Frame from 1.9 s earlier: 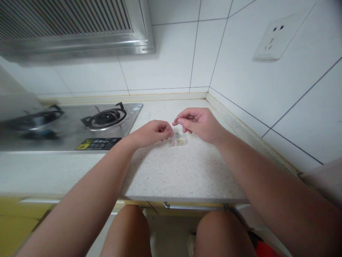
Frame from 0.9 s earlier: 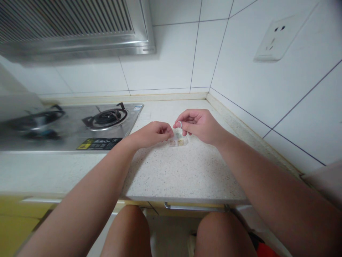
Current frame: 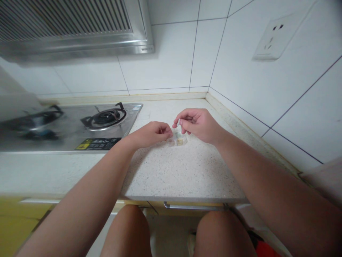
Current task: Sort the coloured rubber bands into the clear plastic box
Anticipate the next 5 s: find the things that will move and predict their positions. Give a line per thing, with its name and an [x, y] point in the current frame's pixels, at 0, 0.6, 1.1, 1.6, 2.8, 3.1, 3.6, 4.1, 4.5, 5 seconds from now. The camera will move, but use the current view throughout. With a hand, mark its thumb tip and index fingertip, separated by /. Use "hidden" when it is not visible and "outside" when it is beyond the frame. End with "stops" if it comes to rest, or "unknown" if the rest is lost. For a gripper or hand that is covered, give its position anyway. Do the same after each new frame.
white rubber band: [179, 122] [176, 123] [176, 124] [179, 124] [175, 124] [174, 128] [177, 126] [177, 126] [175, 125] [174, 129]
right hand: [177, 123]/[175, 124] [174, 126]/[177, 126] [174, 126]/[175, 125] [176, 125]/[173, 125] [173, 129]/[176, 128] [173, 133]/[177, 129] [175, 129]/[173, 128] [175, 128]/[172, 128] [173, 129]/[175, 128] [173, 133]/[176, 129]

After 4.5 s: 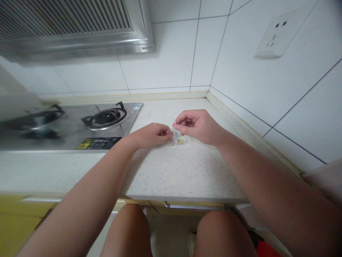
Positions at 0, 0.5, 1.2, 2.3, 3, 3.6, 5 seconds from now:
white rubber band: [175, 124] [174, 128] [177, 127] [172, 125] [173, 123] [173, 127] [172, 131]
left hand: [173, 138]/[169, 141] [173, 138]/[168, 141] [173, 138]/[169, 141] [171, 122]/[171, 134] [173, 125]/[169, 131] [173, 123]/[170, 130] [173, 126]/[171, 132]

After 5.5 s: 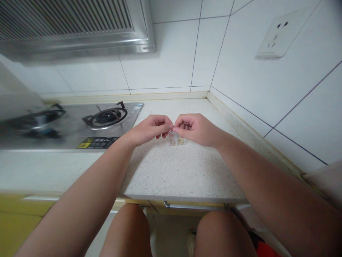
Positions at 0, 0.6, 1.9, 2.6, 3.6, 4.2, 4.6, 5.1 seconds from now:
white rubber band: [172, 131] [172, 131] [174, 126] [174, 126] [174, 126] [174, 125] stops
right hand: [173, 131]/[176, 132] [173, 131]/[177, 132] [174, 125]/[178, 128] stops

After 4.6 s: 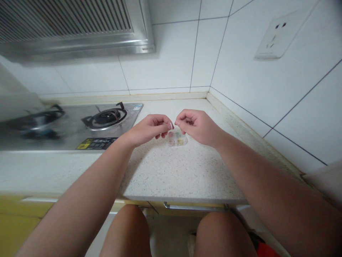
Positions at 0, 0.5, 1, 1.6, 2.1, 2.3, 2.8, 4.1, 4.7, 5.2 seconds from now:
left hand: [173, 127]/[172, 130] [171, 128]/[172, 130] [173, 127]/[171, 131] [173, 126]/[171, 130] [170, 128]/[170, 131] [170, 129]/[169, 133] [167, 131]/[169, 134] [167, 133]/[169, 135] [168, 133]/[168, 135] [149, 116]/[148, 119]
right hand: [175, 123]/[178, 127] [174, 123]/[177, 127] [174, 124]/[176, 128] [176, 124]/[179, 125] [179, 127]/[180, 129] [180, 130]/[180, 131] [182, 133]/[182, 133] [183, 128]/[182, 129] [181, 130]/[181, 131] [183, 126]/[183, 128]

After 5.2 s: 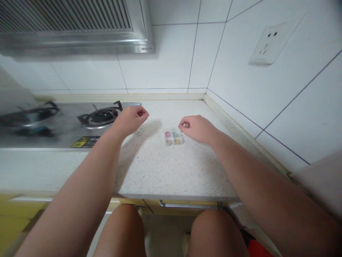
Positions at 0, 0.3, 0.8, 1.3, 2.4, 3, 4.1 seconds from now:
pale yellow rubber band: hidden hidden hidden hidden [153, 125] [169, 122] [171, 125]
left hand: [148, 115]/[147, 118] [139, 125]/[138, 126] [141, 132]/[141, 132] [141, 130]/[141, 130] [153, 127]/[150, 128] [168, 122]/[164, 127] [172, 126]/[166, 127]
right hand: [181, 126]/[180, 128] [182, 126]/[181, 128] [181, 127]/[180, 129] [181, 127]/[180, 129] [180, 128]/[179, 130] [173, 123]/[173, 126] [172, 126]/[173, 128]

